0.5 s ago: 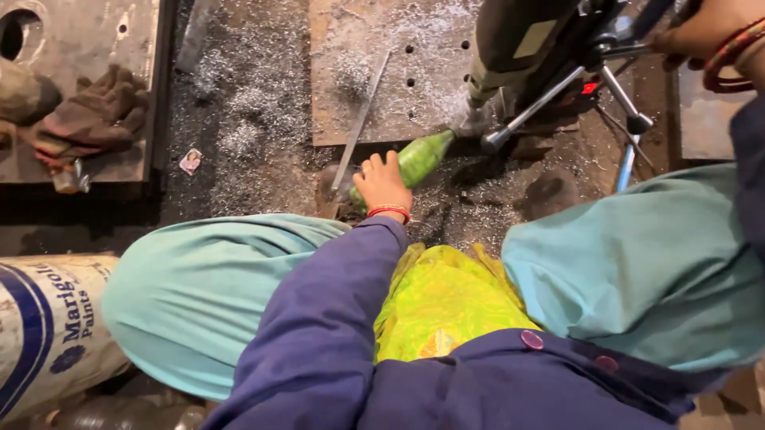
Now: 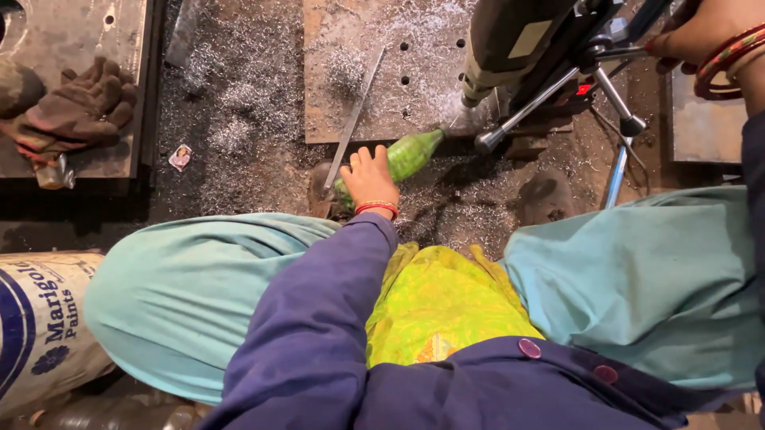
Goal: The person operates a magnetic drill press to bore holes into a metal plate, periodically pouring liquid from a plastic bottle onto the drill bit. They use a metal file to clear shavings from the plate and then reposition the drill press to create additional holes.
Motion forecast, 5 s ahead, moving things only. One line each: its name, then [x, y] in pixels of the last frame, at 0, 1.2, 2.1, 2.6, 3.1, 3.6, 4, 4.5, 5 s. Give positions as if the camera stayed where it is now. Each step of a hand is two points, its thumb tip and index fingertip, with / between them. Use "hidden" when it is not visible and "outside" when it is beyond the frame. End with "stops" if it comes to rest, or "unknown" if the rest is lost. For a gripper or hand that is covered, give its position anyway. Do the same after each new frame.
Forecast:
green plastic bottle: [404, 159] [390, 149] stops
left hand: [379, 172]/[381, 156] [431, 145]/[407, 130] [513, 133]/[499, 137] [513, 129]/[500, 133] stops
right hand: [648, 41]/[666, 52] [647, 46]/[675, 54] [659, 42]/[686, 50] [657, 34]/[683, 36] [657, 36]/[681, 32] [657, 37]/[684, 31] [656, 38]/[693, 28] [656, 39]/[696, 23] [655, 36]/[699, 18]

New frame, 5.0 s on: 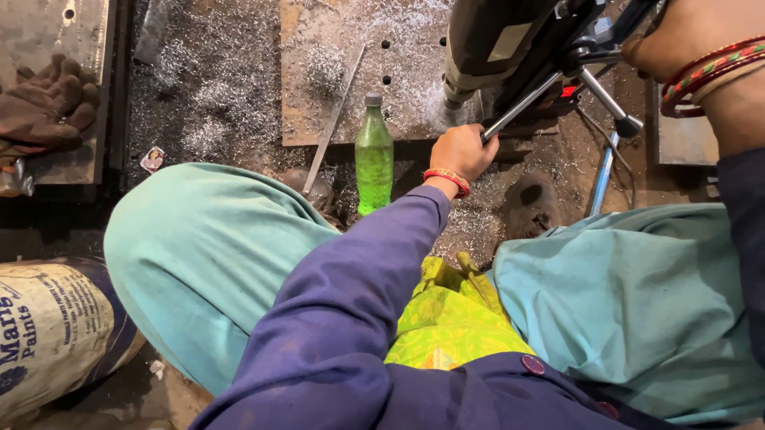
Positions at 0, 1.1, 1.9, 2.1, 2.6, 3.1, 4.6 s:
three-spoke drill press feed handle: [571, 63] [574, 63] [574, 62] [575, 62] [573, 62] [570, 62] [541, 77]
left hand: [497, 136]/[484, 142] [499, 135]/[485, 141] [499, 134]/[486, 141] [500, 134]/[487, 140] [499, 135]/[483, 141] [497, 135]/[482, 144] [678, 129]/[698, 116]
right hand: [626, 49]/[665, 33] [626, 47]/[658, 40] [628, 49]/[663, 43] [628, 49]/[660, 42] [632, 51]/[661, 42] [632, 51]/[657, 42] [689, 62]/[688, 76]

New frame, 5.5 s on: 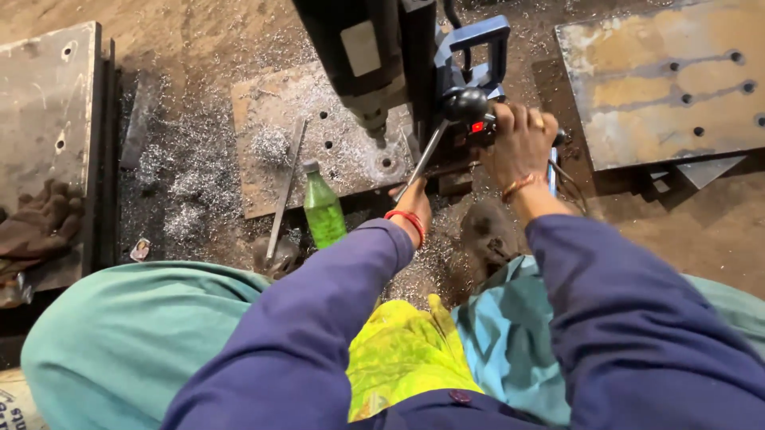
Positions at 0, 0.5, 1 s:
left hand: [420, 227]/[407, 224] [421, 298]/[418, 293] [418, 307]/[419, 300]

